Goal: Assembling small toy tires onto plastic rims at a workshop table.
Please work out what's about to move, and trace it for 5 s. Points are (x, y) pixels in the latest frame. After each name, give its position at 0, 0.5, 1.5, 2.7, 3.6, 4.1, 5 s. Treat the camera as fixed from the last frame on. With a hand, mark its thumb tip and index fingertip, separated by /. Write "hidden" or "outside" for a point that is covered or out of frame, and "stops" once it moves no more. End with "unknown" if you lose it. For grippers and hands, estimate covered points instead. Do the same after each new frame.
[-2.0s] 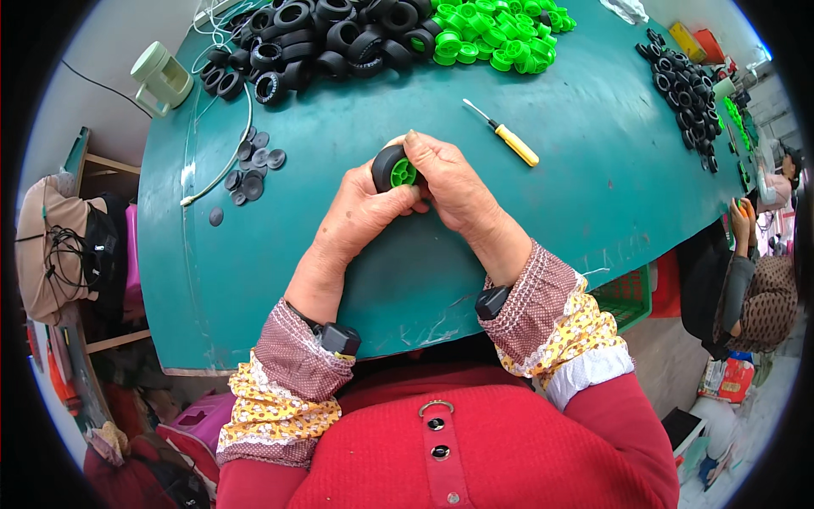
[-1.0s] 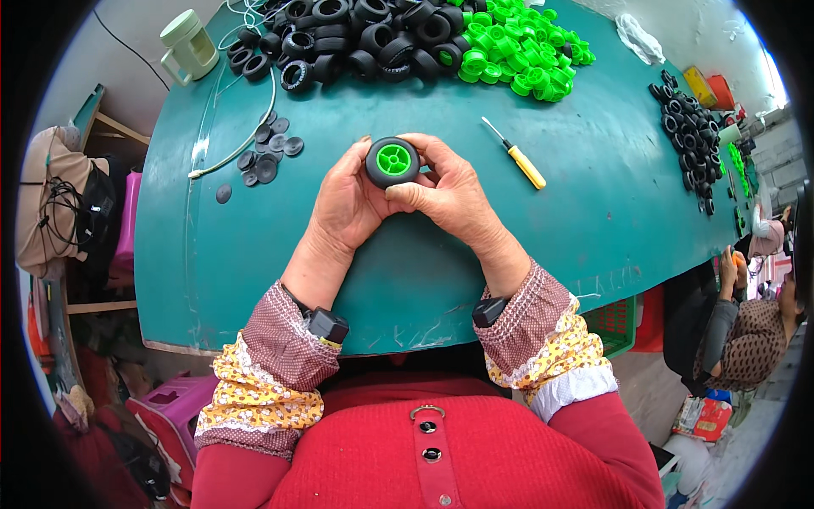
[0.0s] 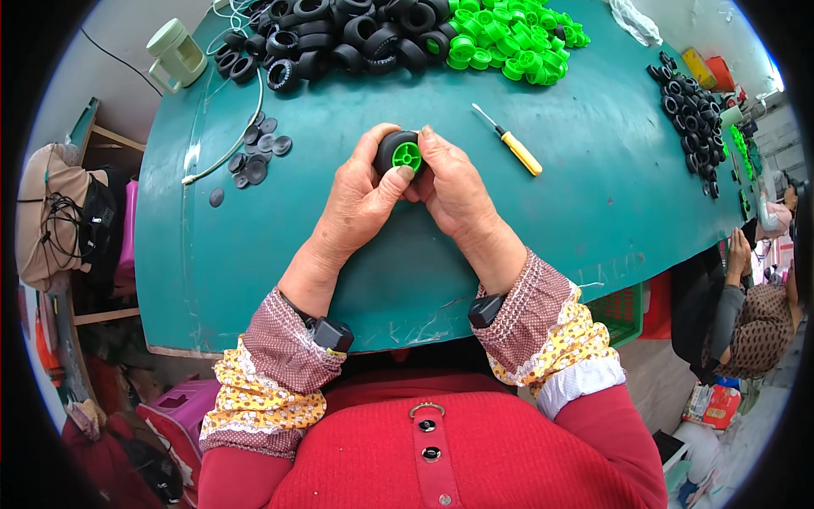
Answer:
black toy tire with green rim: (401, 155) (384, 139) (399, 159) (386, 149) (392, 151) (389, 154) (377, 147)
left hand: (413, 165)/(401, 132) (384, 141)/(393, 127) (414, 174)/(419, 163) (376, 144)/(401, 144) (400, 157)/(412, 142) (403, 160)/(411, 149) (385, 162)/(380, 120)
right hand: (428, 124)/(400, 145) (419, 125)/(389, 137) (418, 133)/(392, 145) (410, 132)/(387, 138) (416, 127)/(388, 137) (411, 132)/(388, 137) (399, 142)/(388, 132)

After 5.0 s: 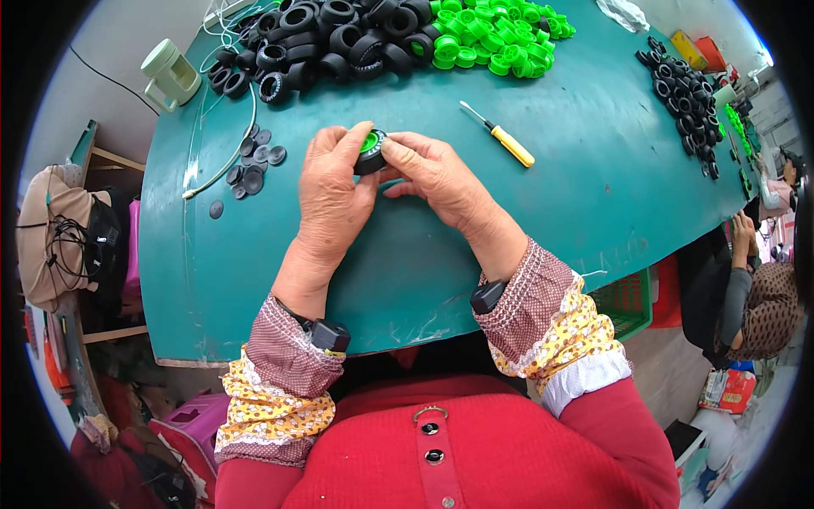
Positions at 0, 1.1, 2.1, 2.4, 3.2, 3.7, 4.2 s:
black toy tire with green rim: (369, 150) (377, 160) (377, 181) (391, 155) (381, 167) (389, 160) (385, 158)
left hand: (378, 164)/(370, 123) (380, 160)/(380, 145) (383, 162)/(392, 155) (366, 144)/(388, 145) (370, 151)/(386, 149) (345, 144)/(373, 148) (412, 185)/(381, 123)
right hand: (390, 143)/(380, 135) (391, 153)/(383, 143) (366, 210)/(362, 150) (368, 187)/(382, 137) (363, 193)/(375, 145) (369, 176)/(384, 131) (411, 121)/(370, 162)

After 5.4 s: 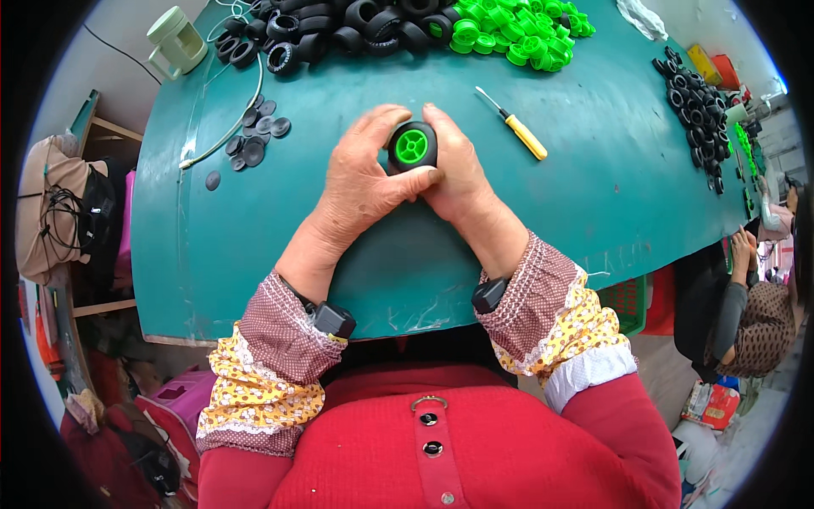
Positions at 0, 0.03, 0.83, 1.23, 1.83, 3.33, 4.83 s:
left hand: (428, 170)/(412, 117) (424, 165)/(409, 112) (412, 176)/(403, 123) (416, 171)/(411, 116) (419, 167)/(406, 109) (422, 165)/(409, 119) (369, 122)/(389, 127)
right hand: (428, 104)/(399, 129) (430, 101)/(400, 128) (418, 102)/(384, 141) (425, 104)/(396, 138) (419, 102)/(395, 126) (403, 119)/(411, 128) (385, 168)/(392, 117)

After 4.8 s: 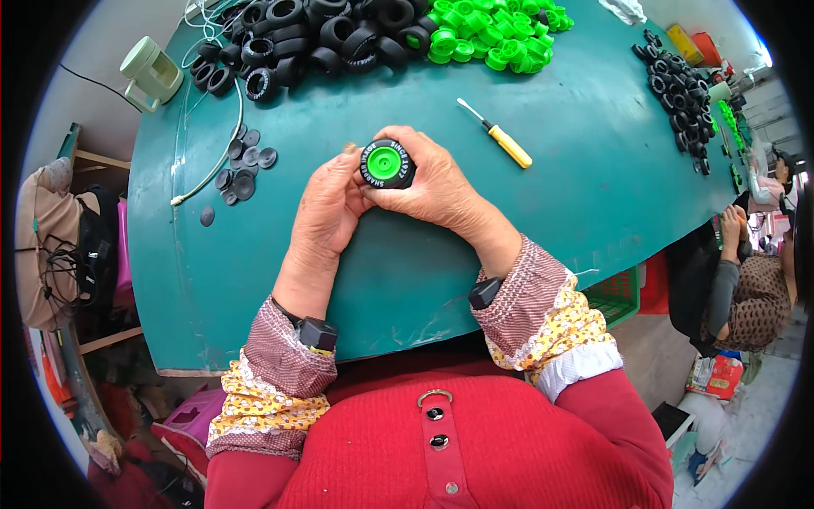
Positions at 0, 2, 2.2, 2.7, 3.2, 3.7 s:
left hand: (358, 149)/(378, 151) (377, 167)/(384, 165) (374, 167)/(380, 164) (383, 187)/(386, 178) (386, 182)/(392, 173) (382, 186)/(388, 179)

